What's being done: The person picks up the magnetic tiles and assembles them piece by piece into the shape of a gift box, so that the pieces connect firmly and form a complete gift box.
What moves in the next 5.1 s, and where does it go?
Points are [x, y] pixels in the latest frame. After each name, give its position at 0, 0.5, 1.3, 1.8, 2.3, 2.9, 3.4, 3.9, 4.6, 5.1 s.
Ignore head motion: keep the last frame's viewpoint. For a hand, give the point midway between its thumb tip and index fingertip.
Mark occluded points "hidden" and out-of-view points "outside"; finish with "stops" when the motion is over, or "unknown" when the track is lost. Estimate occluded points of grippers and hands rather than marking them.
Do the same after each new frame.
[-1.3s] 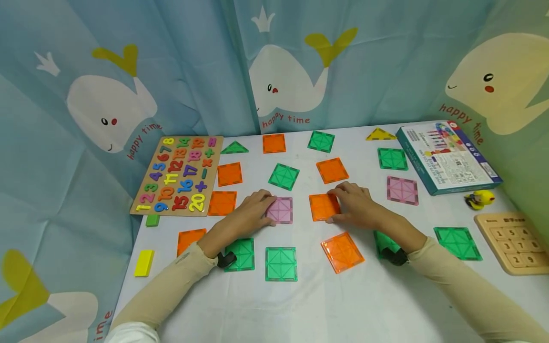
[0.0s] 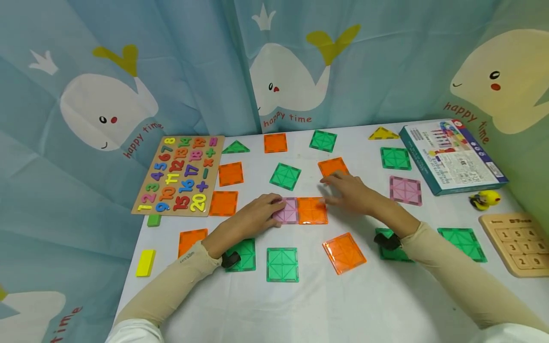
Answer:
orange square magnetic tile: [334, 169] [333, 170] [312, 185] stops
green square magnetic tile: [395, 158] [395, 158] [395, 158] [395, 158] [395, 158] [395, 158] [395, 158] [394, 158] [335, 186] [335, 185]
right hand: [332, 192] [345, 167] [325, 183] [323, 183] [321, 201] unknown

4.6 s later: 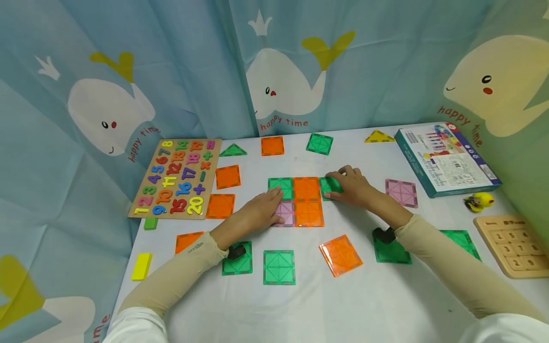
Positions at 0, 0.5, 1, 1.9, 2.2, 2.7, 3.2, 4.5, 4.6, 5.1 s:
pink square magnetic tile: [401, 193] [401, 193] [388, 200] [367, 211] [354, 214] [337, 212] hidden hidden hidden hidden
orange square magnetic tile: [227, 177] [227, 177] [227, 177] [227, 177] [227, 177] [227, 177] [227, 177] [256, 188] stops

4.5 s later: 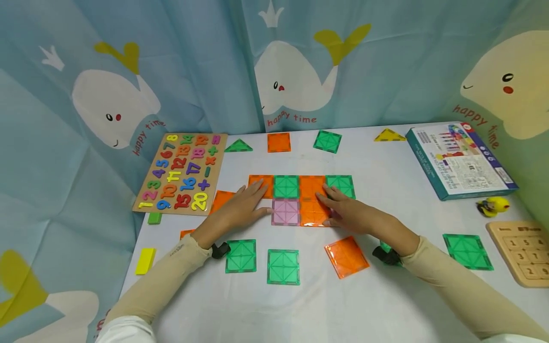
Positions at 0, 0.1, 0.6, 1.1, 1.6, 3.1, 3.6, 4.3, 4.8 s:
orange square magnetic tile: [222, 200] [222, 200] [227, 204] [243, 214] [260, 210] stops
green square magnetic tile: [327, 141] [327, 141] [327, 141] [327, 141] [327, 141] [309, 164] stops
orange square magnetic tile: [279, 142] [279, 142] [279, 142] [279, 142] [279, 142] [279, 142] [279, 142] [278, 142] [284, 158]
left hand: [280, 198] [280, 197] [246, 210] [260, 226] [278, 216] [285, 208] stops

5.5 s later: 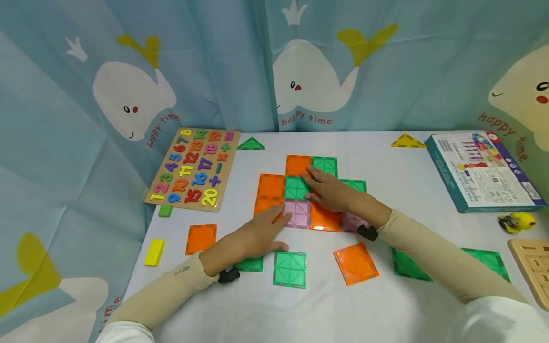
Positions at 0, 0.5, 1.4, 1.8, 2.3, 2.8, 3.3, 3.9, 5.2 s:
green square magnetic tile: [354, 188] [354, 188] [354, 188] [354, 188] [354, 188] [354, 188] [356, 194] [347, 183] [345, 181]
pink square magnetic tile: [353, 222] [353, 222] [353, 222] [353, 222] [353, 222] [353, 222] [356, 219] [347, 214] [347, 212]
green square magnetic tile: [290, 269] [291, 248] [295, 249] [298, 250] [298, 250] [298, 250] [298, 250] [306, 253] [296, 223]
orange square magnetic tile: [356, 264] [356, 264] [355, 264] [341, 259] [323, 246] [326, 248] [326, 248] [326, 247] [330, 228]
right hand: [314, 185] [314, 185] [352, 251] [346, 262] [328, 250] [379, 208] [375, 205] [357, 195] [350, 186]

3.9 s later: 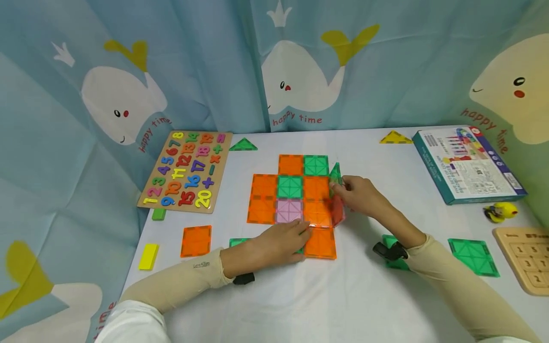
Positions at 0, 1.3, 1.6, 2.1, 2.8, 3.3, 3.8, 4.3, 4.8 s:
pink square magnetic tile: [290, 211] [290, 211] [290, 211] [290, 211] [291, 208] [289, 203] [289, 202] [288, 202] [286, 198]
orange square magnetic tile: [318, 212] [318, 212] [318, 212] [318, 212] [318, 209] [314, 214] [311, 218] [311, 219] [301, 219]
orange square magnetic tile: [317, 188] [317, 188] [317, 188] [317, 188] [318, 187] [322, 195] [325, 201] [325, 201] [322, 206]
green square magnetic tile: [291, 187] [291, 187] [291, 187] [291, 187] [292, 186] [297, 185] [303, 187] [302, 186] [307, 187]
green square magnetic tile: [335, 178] [334, 177] [335, 177] [335, 177] [335, 176] [336, 197] [335, 207] [335, 209] [339, 211]
pink square magnetic tile: [338, 210] [338, 207] [339, 207] [339, 207] [337, 207] [329, 220] [322, 228] [322, 228] [313, 229]
orange square magnetic tile: [264, 185] [264, 185] [266, 184] [278, 177] [278, 176] [286, 170] [294, 169] [293, 171] [301, 170]
orange square magnetic tile: [262, 211] [262, 211] [262, 210] [275, 204] [275, 205] [273, 193] [276, 190] [275, 191] [277, 184]
green square magnetic tile: [317, 166] [317, 166] [317, 166] [317, 166] [318, 166] [331, 174] [340, 182] [341, 183] [347, 194]
orange square magnetic tile: [291, 165] [291, 165] [291, 165] [291, 165] [293, 164] [306, 164] [318, 168] [318, 169] [328, 175]
green square magnetic tile: [299, 249] [290, 222] [290, 222] [290, 222] [289, 221] [280, 215] [276, 211] [276, 212] [271, 201]
orange square magnetic tile: [320, 243] [323, 224] [323, 224] [323, 224] [322, 224] [310, 229] [301, 231] [301, 232] [289, 228]
left hand: [318, 244] [265, 198] [266, 196] [288, 186] [291, 186] [294, 177] [295, 179] [273, 203] [285, 208]
right hand: [348, 192] [341, 183] [343, 185] [346, 186] [344, 182] [348, 193] [367, 191] [358, 167] [352, 182]

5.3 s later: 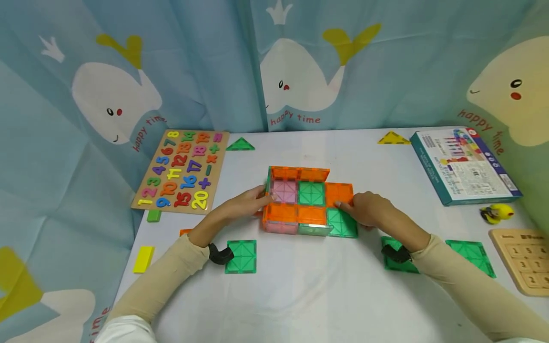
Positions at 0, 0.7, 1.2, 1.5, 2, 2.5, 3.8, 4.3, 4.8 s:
green square magnetic tile: [342, 223] [337, 215] [333, 212] stops
orange square magnetic tile: [340, 195] [334, 187] [329, 184] stops
green square magnetic tile: [400, 255] [400, 255] [400, 255] [400, 255] [402, 253] [387, 215] [282, 180] stops
left hand: [284, 191] [282, 191] [281, 187] [278, 177] [281, 176] stops
right hand: [358, 212] [349, 199] [346, 205] [377, 219] [407, 249] [396, 214] [295, 180] [383, 194] [465, 251]

